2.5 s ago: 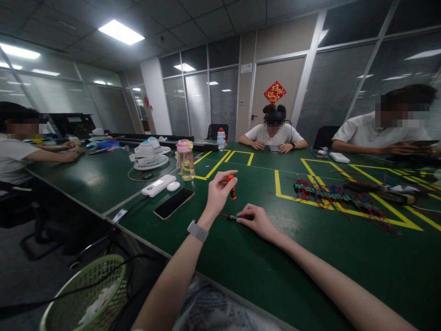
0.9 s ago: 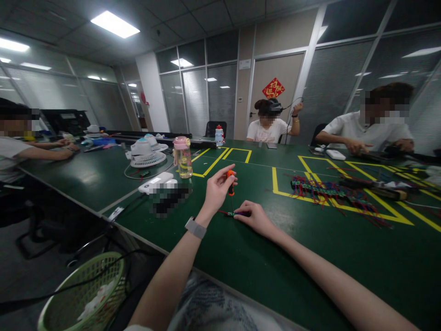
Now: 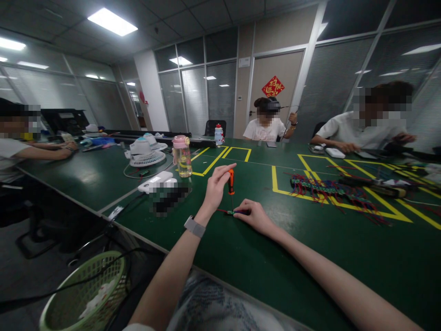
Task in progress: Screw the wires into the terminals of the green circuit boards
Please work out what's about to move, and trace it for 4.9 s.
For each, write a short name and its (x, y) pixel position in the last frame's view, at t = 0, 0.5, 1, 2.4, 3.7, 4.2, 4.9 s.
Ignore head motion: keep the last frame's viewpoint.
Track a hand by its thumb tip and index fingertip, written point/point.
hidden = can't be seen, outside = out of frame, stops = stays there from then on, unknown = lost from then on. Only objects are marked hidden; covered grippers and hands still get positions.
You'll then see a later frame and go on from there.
left hand: (231, 173)/(235, 166) (234, 175)/(235, 166) (235, 175)/(236, 170) (230, 173)/(231, 167) (230, 173)/(235, 163) (239, 180)/(238, 169) (236, 177)/(235, 168)

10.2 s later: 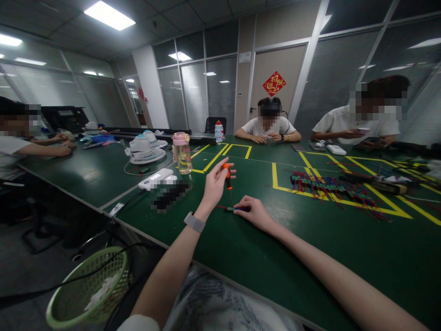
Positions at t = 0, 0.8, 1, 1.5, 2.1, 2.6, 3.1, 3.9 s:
orange and black screwdriver: (228, 179) (232, 181) (231, 182) (233, 181) (230, 181) (213, 178) (229, 203) (224, 192)
green circuit board with wires: (230, 209) (230, 210) (230, 209) (230, 209) (230, 209) (229, 209) (235, 209) (237, 201)
left hand: (227, 168)/(230, 158) (232, 172)/(235, 158) (236, 174)/(237, 163) (232, 171)/(236, 160) (234, 173)/(233, 163) (210, 165)/(209, 155) (231, 213)/(235, 209) (234, 199)/(237, 191)
right hand: (235, 212)/(232, 209) (235, 212)/(232, 210) (235, 211)/(232, 210) (235, 212)/(232, 210) (238, 210)/(233, 211) (238, 211)/(232, 211) (239, 209)/(236, 212) (242, 200)/(241, 203)

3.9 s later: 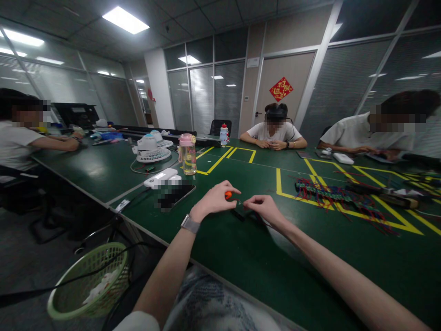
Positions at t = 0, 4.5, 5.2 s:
orange and black screwdriver: (228, 195) (221, 185) (221, 185)
green circuit board with wires: (240, 204) (388, 214) (387, 213)
left hand: (237, 202)/(241, 194) (229, 182)/(232, 183) (229, 182)/(232, 185)
right hand: (245, 204)/(244, 206) (390, 204)/(388, 215) unknown

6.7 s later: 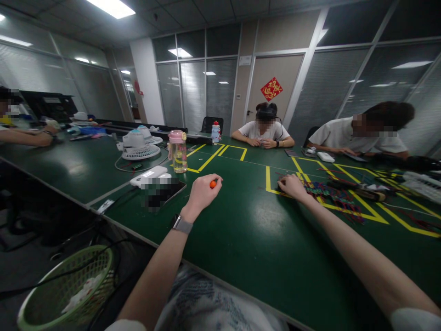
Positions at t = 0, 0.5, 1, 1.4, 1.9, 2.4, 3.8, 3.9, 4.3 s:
orange and black screwdriver: (213, 184) (213, 184) (224, 188) (232, 199) (230, 198) (229, 197) (210, 189) stops
green circuit board with wires: (273, 182) (258, 181) (230, 232) stops
left hand: (221, 180)/(223, 183) (221, 181)/(223, 182) (223, 168)/(225, 176) (237, 178)/(237, 189) (233, 178)/(234, 189) (230, 177)/(232, 188) (206, 170)/(209, 179) stops

